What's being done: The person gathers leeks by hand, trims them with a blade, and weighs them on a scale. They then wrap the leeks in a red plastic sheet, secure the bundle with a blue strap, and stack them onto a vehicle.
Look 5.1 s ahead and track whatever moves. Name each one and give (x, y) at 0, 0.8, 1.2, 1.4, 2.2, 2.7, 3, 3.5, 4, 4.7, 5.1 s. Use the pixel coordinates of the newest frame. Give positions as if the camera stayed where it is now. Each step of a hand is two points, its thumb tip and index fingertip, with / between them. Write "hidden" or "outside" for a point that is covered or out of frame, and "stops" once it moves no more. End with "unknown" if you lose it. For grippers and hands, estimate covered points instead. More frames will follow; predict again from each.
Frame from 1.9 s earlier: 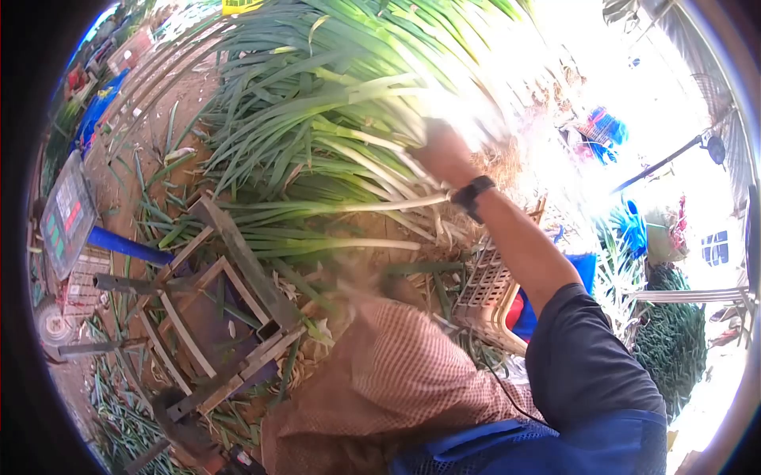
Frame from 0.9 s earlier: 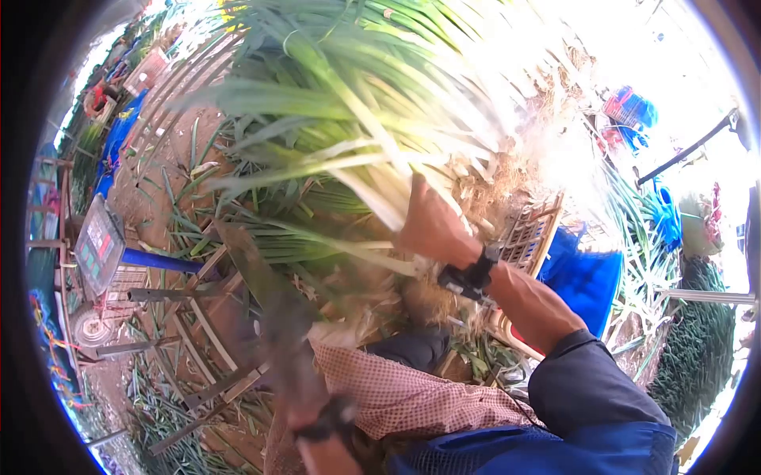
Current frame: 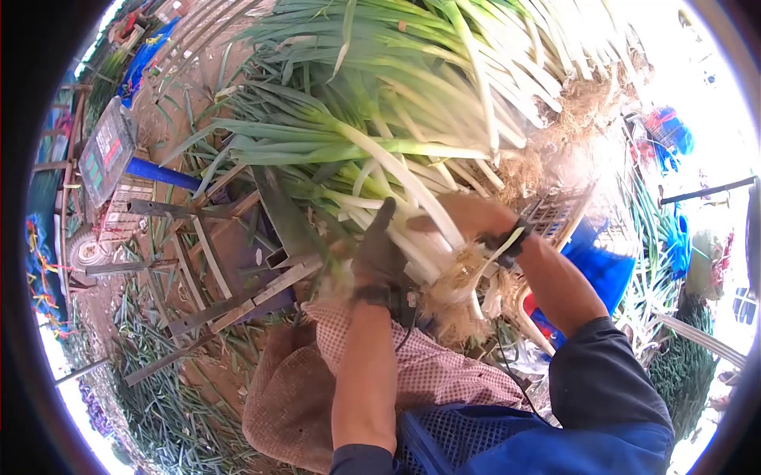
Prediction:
bunch of leeks with tangled roots: (363, 184) (367, 187) (367, 183) (374, 189) (374, 194) (371, 195) (390, 197) (505, 445) hidden outside hidden
left hand: (389, 201)/(407, 198) (390, 194)/(417, 193) (400, 202)/(415, 206) (402, 206)/(417, 208) (407, 220)/(410, 217) (384, 215)/(414, 203) (415, 218)/(453, 198) (616, 423)/(632, 350) unknown
right hand: (414, 227)/(423, 226) (440, 196)/(426, 188) (408, 235)/(423, 191) (417, 227)/(418, 224) (422, 246)/(424, 240) (420, 242)/(423, 226) (491, 246)/(479, 234) unknown

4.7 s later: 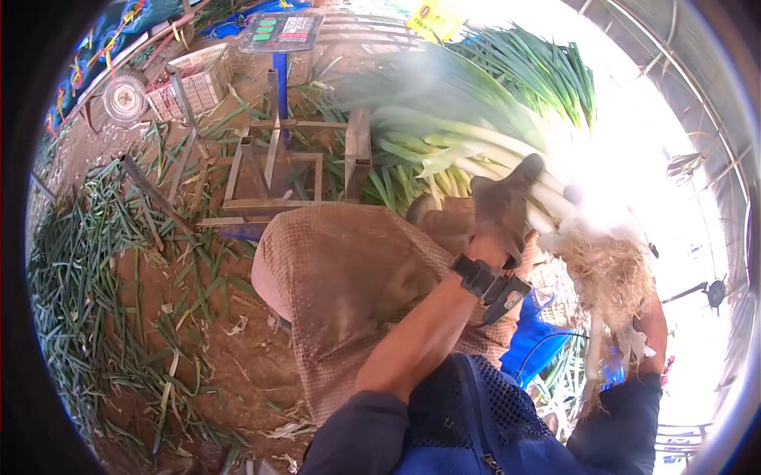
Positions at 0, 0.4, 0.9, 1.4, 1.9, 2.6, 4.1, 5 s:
bunch of leeks with tangled roots: (493, 137) (584, 102) outside hidden (183, 114) (206, 122) (231, 146) (253, 141)
left hand: (538, 160)/(536, 163) (638, 141)/(624, 136) outside outside (202, 97)/(198, 100) (265, 93)/(283, 87) (208, 224)/(210, 231) (220, 237)/(224, 238)
right hand: (649, 257)/(630, 227) (680, 205)/(660, 177) outside outside/(221, 2) (222, 89)/(228, 91) (296, 88)/(301, 81) (294, 131)/(300, 128) (297, 169)/(309, 169)

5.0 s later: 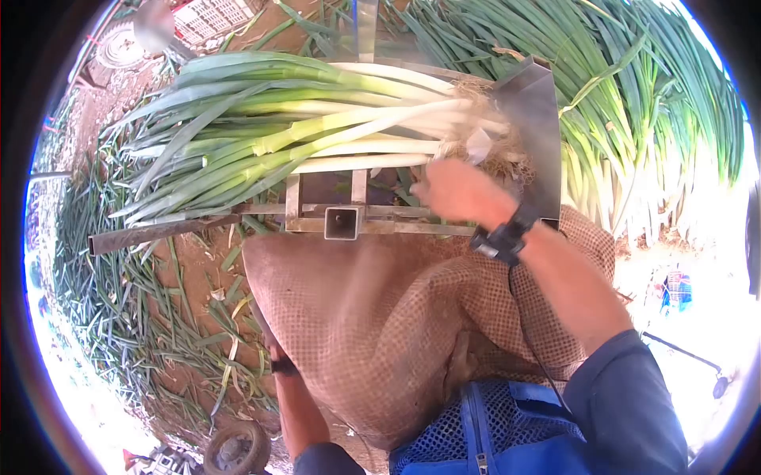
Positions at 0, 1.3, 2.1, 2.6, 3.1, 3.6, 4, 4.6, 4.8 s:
bunch of leeks with tangled roots: (321, 121) (340, 123) (340, 133) (338, 128) (341, 133) (348, 139) (342, 145) (344, 144) (348, 146)
left hand: (286, 282)/(291, 276) (282, 179)/(277, 143) (296, 190)/(318, 172) (357, 181)/(371, 150) (347, 168)/(341, 148) (365, 137)/(356, 120) (373, 159)/(363, 138) (361, 147)/(350, 129) (362, 148)/(350, 132)
right hand: (417, 192)/(435, 184) (397, 177)/(397, 175) (472, 194)/(475, 187) (434, 190)/(440, 187) (447, 143)/(440, 120) (457, 173)/(449, 143) (414, 149)/(416, 138) (420, 107)/(420, 89) (437, 99)/(434, 83)

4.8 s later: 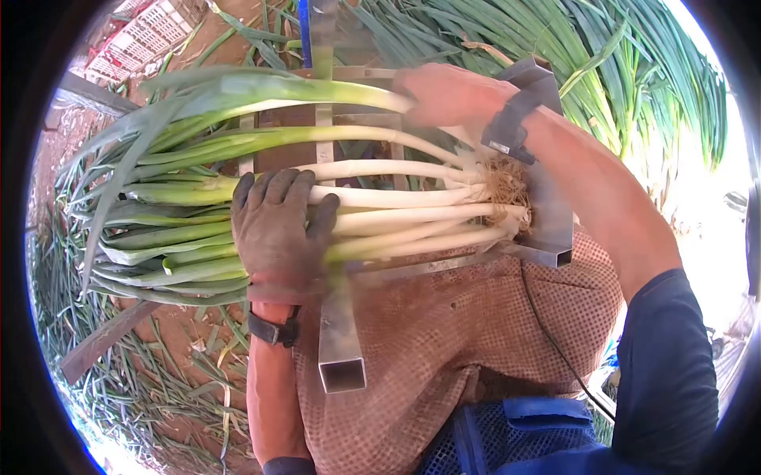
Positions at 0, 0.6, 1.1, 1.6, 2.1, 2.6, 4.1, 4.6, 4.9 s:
bunch of leeks with tangled roots: (309, 190) (313, 191) (320, 189) (338, 193) (337, 194) (329, 189) stops
small bunch of leeks: hidden hidden hidden hidden hidden (607, 145) (642, 131) (652, 245) (648, 289)
left hand: (329, 201)/(311, 180) (313, 178)/(302, 150) (308, 122)/(287, 90) (314, 136)/(290, 116) (291, 169)/(268, 128) (268, 169)/(247, 128) (648, 334)/(622, 293) (687, 247)/(677, 253) (697, 263)/(696, 251)
right hand: (415, 119)/(407, 95) (392, 113)/(392, 102) (440, 128)/(443, 117) (488, 203)/(481, 182) (525, 200)/(522, 195) (610, 195)/(607, 194) (670, 209)/(670, 201) (672, 348)/(661, 337) (647, 416)/(645, 392)

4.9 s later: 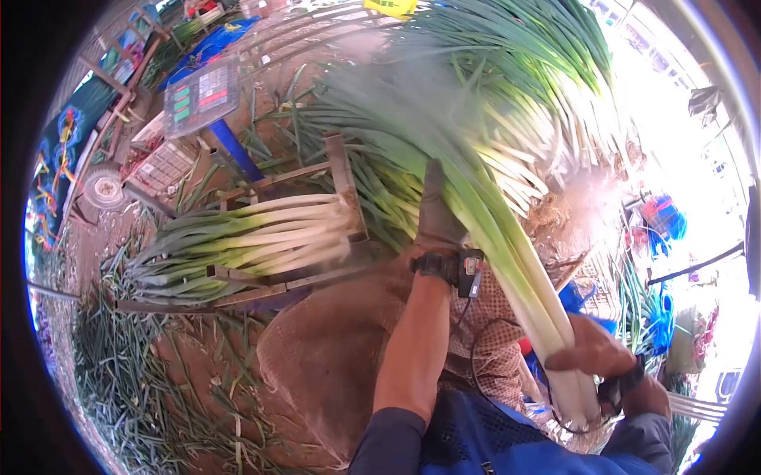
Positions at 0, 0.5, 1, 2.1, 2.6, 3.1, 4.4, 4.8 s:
small bunch of leeks: (487, 226) (293, 212) (235, 205) (268, 207) (240, 214) (244, 203) stops
bunch of long leeks: hidden hidden hidden hidden (440, 151) (440, 151) (451, 221) (449, 220)
left hand: (432, 160)/(467, 153) (122, 247)/(134, 196) (187, 226)/(194, 233) (224, 208)/(218, 191) (155, 242)/(160, 242) (173, 291)/(178, 287) (422, 209)/(405, 209) (408, 193)/(409, 201)
right hand: (548, 364)/(542, 335) (463, 313)/(452, 261) (302, 191)/(306, 179) (306, 186)/(310, 174) (307, 186)/(308, 185) (496, 185)/(504, 151) (492, 276)/(504, 256) (490, 281)/(501, 261)

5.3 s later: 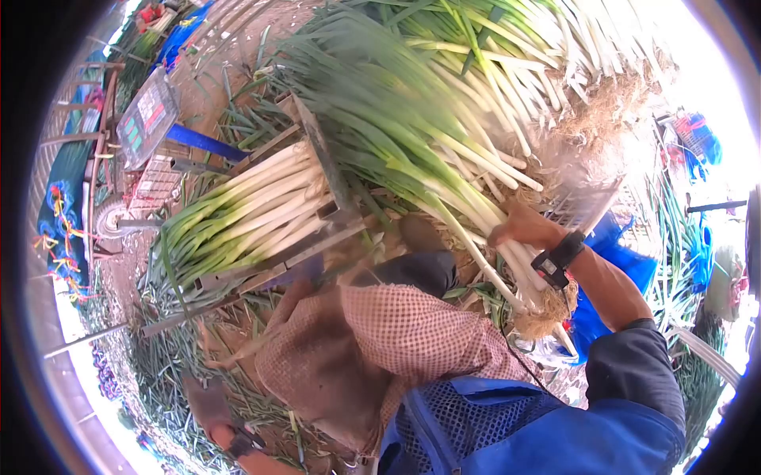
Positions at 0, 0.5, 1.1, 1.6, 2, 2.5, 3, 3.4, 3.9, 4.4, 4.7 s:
bunch of long leeks: (440, 178) (440, 196) (420, 199) (422, 203) (467, 263) (215, 186) (229, 235) (223, 239) (232, 243) (234, 234) (239, 233)
left hand: (200, 374)/(187, 366) (430, 210)/(440, 219) (446, 205)/(461, 201) (414, 197)/(457, 187) (364, 199)/(414, 155) (101, 268)/(109, 229) (194, 301)/(205, 300) (189, 273)/(188, 268) (214, 259)/(212, 259) (208, 248)/(202, 243) (204, 237)/(200, 233)
right hand: (494, 241)/(496, 227) (485, 246)/(487, 258) (482, 289)/(503, 237) (488, 310)/(489, 271) (584, 407)/(621, 318) (393, 290)/(328, 126) (287, 226)/(255, 196) (272, 241)/(261, 218) (283, 229)/(273, 221) (250, 202)/(255, 190) (270, 206)/(273, 200)

